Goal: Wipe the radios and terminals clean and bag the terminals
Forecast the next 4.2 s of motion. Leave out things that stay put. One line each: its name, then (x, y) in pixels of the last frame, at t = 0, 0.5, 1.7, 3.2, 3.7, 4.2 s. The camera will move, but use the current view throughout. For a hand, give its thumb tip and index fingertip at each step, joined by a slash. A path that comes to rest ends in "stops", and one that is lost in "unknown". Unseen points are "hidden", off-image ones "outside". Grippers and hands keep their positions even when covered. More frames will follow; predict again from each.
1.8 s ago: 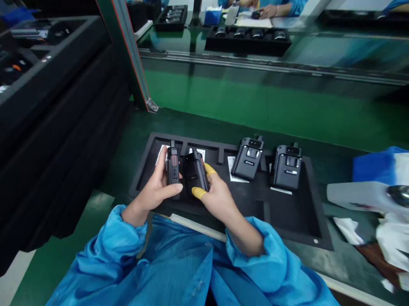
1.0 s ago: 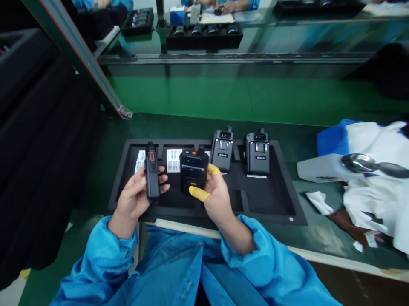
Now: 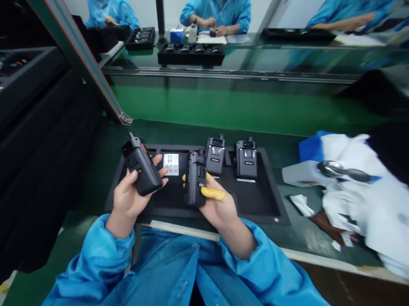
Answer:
black handheld radio: (142, 167) (165, 175) (155, 169) hidden (197, 155) (197, 155)
black handheld radio: (196, 178) (197, 180) (181, 152) (192, 151) stops
small folded white wipe: (302, 205) (302, 205) (302, 205) (302, 205) (302, 205) (329, 205)
left hand: (140, 169)/(146, 154) (176, 198)/(151, 153) (137, 150)/(157, 160) unknown
right hand: (199, 189)/(195, 174) (203, 187)/(193, 174) (177, 156)/(189, 139) (285, 224)/(282, 202) (360, 224)/(348, 212) (335, 198)/(333, 198)

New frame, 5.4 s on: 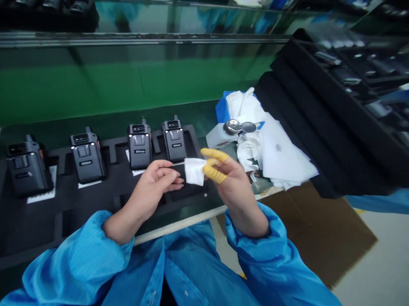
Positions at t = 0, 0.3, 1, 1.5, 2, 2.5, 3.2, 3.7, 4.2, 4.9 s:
black handheld radio: (174, 140) (174, 140) (174, 140) (174, 140) (174, 140) (177, 141) (178, 172) (177, 172) (178, 173) (179, 168)
small folded white wipe: (195, 171) (218, 166) (222, 168) stops
crumpled white cleaning cloth: hidden hidden hidden (272, 153) (232, 125) (233, 125) (187, 158) (182, 159) (180, 158) (192, 149)
left hand: (181, 170)/(171, 165) (181, 170)/(172, 165) (185, 172)/(173, 168) (182, 170)/(172, 171) (183, 139)/(161, 108) (182, 155)/(168, 115) (187, 180)/(186, 155) (183, 180)/(184, 154) (185, 179)/(185, 154) (182, 177)/(181, 153)
right hand: (204, 165)/(204, 151) (230, 172)/(223, 170) (256, 163)/(251, 158) (284, 156)/(276, 152) (242, 129)/(230, 128) (239, 131)/(228, 127) (206, 168)/(187, 174) (197, 164)/(174, 174) (200, 165)/(180, 173) (213, 157)/(195, 162)

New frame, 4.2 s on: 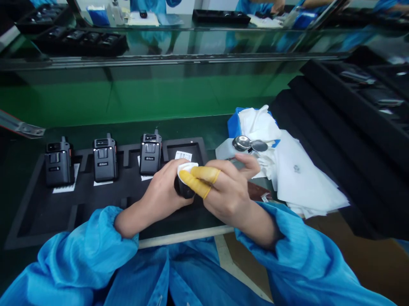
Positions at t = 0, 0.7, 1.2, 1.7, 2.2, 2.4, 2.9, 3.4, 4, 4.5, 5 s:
black handheld radio: (151, 154) (151, 154) (151, 154) (151, 154) (151, 154) (151, 154) (153, 155) (145, 187) (147, 188) stops
black handheld radio: (184, 183) (185, 179) (184, 185) (177, 175) (185, 152) (186, 152) (185, 147) stops
crumpled white cleaning cloth: (186, 169) (198, 161) (200, 165) (209, 163) (212, 176) (218, 176) (246, 143) (164, 173) (162, 174) (159, 174) (147, 174)
left hand: (190, 190)/(191, 165) (188, 187)/(188, 164) (187, 189)/(187, 167) (188, 183)/(186, 157) (198, 136)/(183, 128) (194, 136)/(178, 124) (161, 154)/(143, 126) (150, 198)/(154, 173) (155, 196)/(156, 175) (157, 196)/(156, 176) (160, 195)/(157, 177)
right hand: (204, 178)/(184, 183) (218, 171)/(200, 175) (216, 168)/(201, 171) (225, 173)/(209, 170) (223, 184)/(212, 179) (234, 183)/(221, 176) (258, 151)/(245, 147) (182, 173)/(156, 168) (179, 178)/(160, 182) (176, 182)/(163, 190) (166, 183)/(154, 190)

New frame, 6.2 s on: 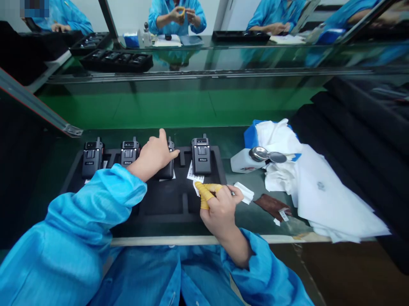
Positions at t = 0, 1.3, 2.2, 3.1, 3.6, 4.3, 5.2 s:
black handheld radio: (130, 152) (133, 188) (132, 189) (131, 194) (135, 194) (128, 174) (129, 158)
crumpled white cleaning cloth: (197, 188) (125, 177) (138, 179) (124, 182) (141, 182) (165, 189) (171, 197)
left hand: (177, 150)/(160, 132) (135, 197)/(135, 174) (135, 195)/(133, 176) (137, 197)/(135, 179) (137, 197)/(136, 180) (135, 180)/(127, 157) (106, 160)/(90, 150)
right hand: (209, 198)/(200, 198) (140, 180)/(123, 183) (152, 180)/(143, 187) (141, 186)/(129, 193) (155, 186)/(145, 193) (177, 193)/(170, 199) (183, 201)/(174, 203)

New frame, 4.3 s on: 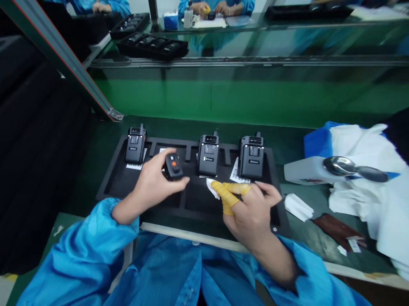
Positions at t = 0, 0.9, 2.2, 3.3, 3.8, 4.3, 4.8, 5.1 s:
black handheld radio: (135, 145) (136, 146) (143, 174) (142, 173) (146, 171) (139, 150) stops
black handheld radio: (173, 167) (170, 149) stops
crumpled white cleaning cloth: (213, 188) (214, 197) (140, 163) (137, 159) (171, 164) (276, 183) (345, 163) (351, 162)
left hand: (182, 173)/(175, 149) (146, 148)/(131, 136) (146, 180)/(148, 162) (147, 174)/(147, 163) (148, 176)/(146, 155) (152, 141)/(142, 123) (263, 162)/(257, 126) (270, 162)/(271, 123)
right hand: (229, 196)/(218, 200) (229, 204)/(218, 204) (156, 165)/(147, 169) (147, 170)/(147, 179) (186, 170)/(179, 177) (305, 199)/(281, 184) (363, 175)/(337, 172) (379, 179)/(346, 175)

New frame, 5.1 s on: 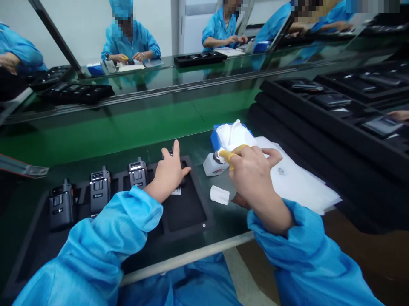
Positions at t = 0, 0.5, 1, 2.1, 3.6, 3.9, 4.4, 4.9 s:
black handheld radio: (176, 170) (169, 190) (174, 177) (170, 174) stops
crumpled white cleaning cloth: (222, 155) (187, 176) (193, 168) (168, 162) (168, 163) (177, 161) (171, 182) (173, 179)
left hand: (187, 169)/(175, 141) (166, 202)/(171, 176) (178, 183)/(164, 147) (189, 238)/(179, 204) (186, 233)/(181, 205) stops
right hand: (235, 162)/(224, 164) (201, 177)/(184, 174) (208, 175)/(193, 173) (175, 163)/(176, 170) (177, 165)/(177, 171) (184, 163)/(184, 171) (177, 185)/(176, 189) (179, 185)/(181, 194)

